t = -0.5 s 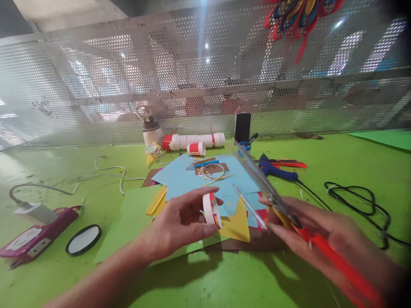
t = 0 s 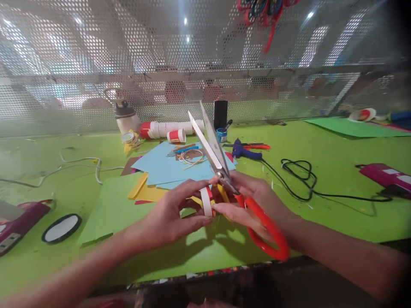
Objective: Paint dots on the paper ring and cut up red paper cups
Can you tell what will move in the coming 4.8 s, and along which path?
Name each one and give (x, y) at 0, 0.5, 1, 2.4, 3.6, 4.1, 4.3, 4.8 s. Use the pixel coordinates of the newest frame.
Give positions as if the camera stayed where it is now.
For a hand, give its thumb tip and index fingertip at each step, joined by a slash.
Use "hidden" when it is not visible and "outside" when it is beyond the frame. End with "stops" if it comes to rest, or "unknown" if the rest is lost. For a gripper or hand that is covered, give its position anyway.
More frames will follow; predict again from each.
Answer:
red and white paper cup base: (207, 201) (208, 201) (190, 171) (167, 162) (177, 165) stops
large scissors with red and yellow handles: (228, 181) (232, 177) (241, 154) (227, 187) (234, 176) stops
left hand: (211, 217)/(217, 179) (213, 219)/(221, 176) (197, 186)/(195, 159) (176, 169)/(165, 151) (181, 172)/(179, 156) (171, 166)/(177, 154) (174, 169)/(179, 156) (167, 162)/(174, 152)
right hand: (215, 207)/(212, 186) (211, 206)/(206, 183) (226, 170)/(223, 155) (245, 192)/(222, 180) (231, 181)/(224, 175) (235, 177)/(229, 170) stops

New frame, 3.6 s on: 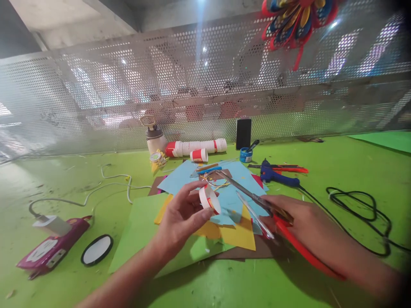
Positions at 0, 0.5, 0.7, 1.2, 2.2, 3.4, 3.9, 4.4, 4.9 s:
red and white paper cup base: (209, 199) (206, 202) (209, 203) (208, 199) (238, 232) (213, 204) (196, 191) (200, 195) (203, 197)
large scissors with red and yellow handles: (270, 210) (268, 207) (266, 206) (266, 203) (264, 210) (267, 221) (264, 247) (263, 256) (265, 257)
left hand: (214, 209)/(210, 188) (203, 202)/(208, 186) (207, 206)/(210, 188) (199, 196)/(205, 185) (239, 260)/(235, 211) (204, 201)/(215, 189) (186, 186)/(199, 177) (191, 192)/(203, 181) (194, 195)/(206, 183)
right hand: (267, 216)/(256, 206) (269, 208)/(259, 199) (271, 209)/(260, 201) (270, 208)/(261, 198) (251, 233)/(250, 218) (258, 234)/(252, 230) (277, 259)/(273, 291) (274, 283)/(253, 280) unknown

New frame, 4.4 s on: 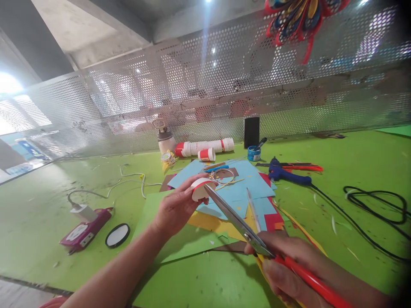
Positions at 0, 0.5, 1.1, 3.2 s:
left hand: (194, 186)/(207, 177) (197, 188)/(210, 179) (198, 190)/(212, 181) (201, 194)/(212, 180)

